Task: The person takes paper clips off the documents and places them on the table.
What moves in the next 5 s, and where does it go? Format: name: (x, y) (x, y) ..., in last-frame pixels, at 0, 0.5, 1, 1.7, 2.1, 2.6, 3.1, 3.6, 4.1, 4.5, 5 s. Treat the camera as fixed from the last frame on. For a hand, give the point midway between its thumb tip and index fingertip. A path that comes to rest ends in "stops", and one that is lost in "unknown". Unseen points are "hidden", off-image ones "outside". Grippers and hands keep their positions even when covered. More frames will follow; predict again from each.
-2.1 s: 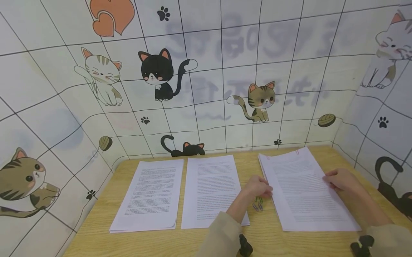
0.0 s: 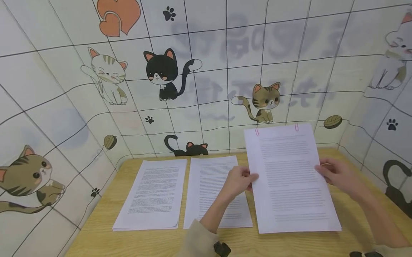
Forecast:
stack of printed white pages: (290, 178) (271, 180) (254, 183) (235, 185) (229, 184) (227, 190) (227, 197) (226, 200) (226, 200) (222, 198) (221, 195)
pink paper clip: (297, 128) (285, 129) (273, 132) (257, 134) (249, 133) (252, 142) (260, 155) (261, 159) (265, 156) (270, 157) (267, 167)
pink paper clip: (257, 132) (245, 130) (232, 132) (212, 136) (203, 137) (205, 142) (211, 149) (213, 152) (211, 151) (208, 149) (204, 145)
left hand: (261, 176) (242, 176) (227, 177) (209, 181) (203, 183) (201, 184) (200, 187) (200, 188) (199, 188) (198, 186) (196, 185)
right hand: (317, 167) (301, 170) (285, 174) (268, 175) (262, 172) (264, 161) (268, 154) (268, 157) (273, 154) (277, 153) (273, 165)

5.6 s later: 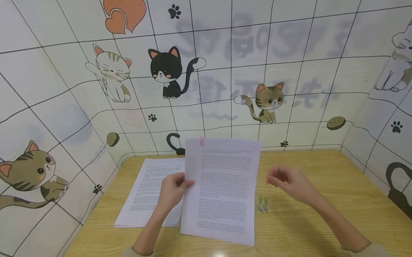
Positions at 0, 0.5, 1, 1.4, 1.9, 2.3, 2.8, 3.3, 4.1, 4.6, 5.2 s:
stack of printed white pages: (220, 189) (219, 187) (219, 188) (219, 187) (219, 187) (219, 188) (219, 188) (219, 190) (219, 195) (218, 199) (219, 201)
pink paper clip: (267, 181) (264, 199) (263, 216) (262, 219) stops
pink paper clip: (202, 141) (200, 140) (200, 140) (200, 140) (200, 140) (200, 140) (202, 142) (207, 145) (215, 152) (219, 155) (220, 156)
right hand: (270, 181) (267, 199) (266, 214) (266, 216) (267, 209) (267, 193) (265, 174) (257, 162) (238, 154) (225, 153) (224, 155)

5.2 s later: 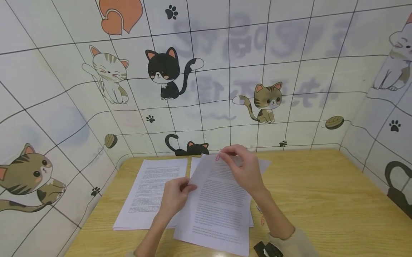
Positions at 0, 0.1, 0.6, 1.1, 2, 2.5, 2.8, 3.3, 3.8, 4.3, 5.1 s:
stack of printed white pages: (218, 202) (218, 203) (218, 202) (216, 198) (217, 195) stops
pink paper clip: (218, 157) (218, 157) (225, 153) (232, 152) (251, 166) (257, 176) (261, 184) (266, 203) (268, 216) (269, 219) (268, 220)
right hand: (222, 156) (223, 156) (230, 150) (239, 151) (256, 164) (261, 174) (264, 182) (268, 200) (270, 213) (270, 215) (274, 183)

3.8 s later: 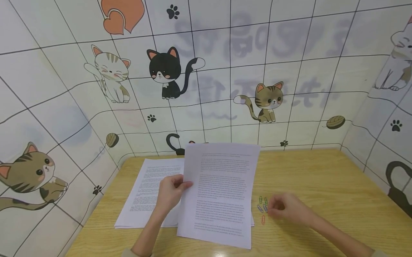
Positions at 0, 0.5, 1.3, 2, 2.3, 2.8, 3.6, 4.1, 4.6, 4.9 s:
stack of printed white pages: (218, 193) (217, 192) (217, 191) (216, 190) (216, 188) (216, 183) (230, 174) (246, 169) (266, 167) (278, 170)
left hand: (194, 183) (193, 183) (193, 183) (192, 182) (192, 181) (192, 180) (204, 176) (216, 176) (236, 174) (248, 174)
right hand: (271, 212) (271, 214) (275, 182) (256, 171) (250, 174) (249, 181) (261, 170) (278, 165) (297, 161) (307, 162)

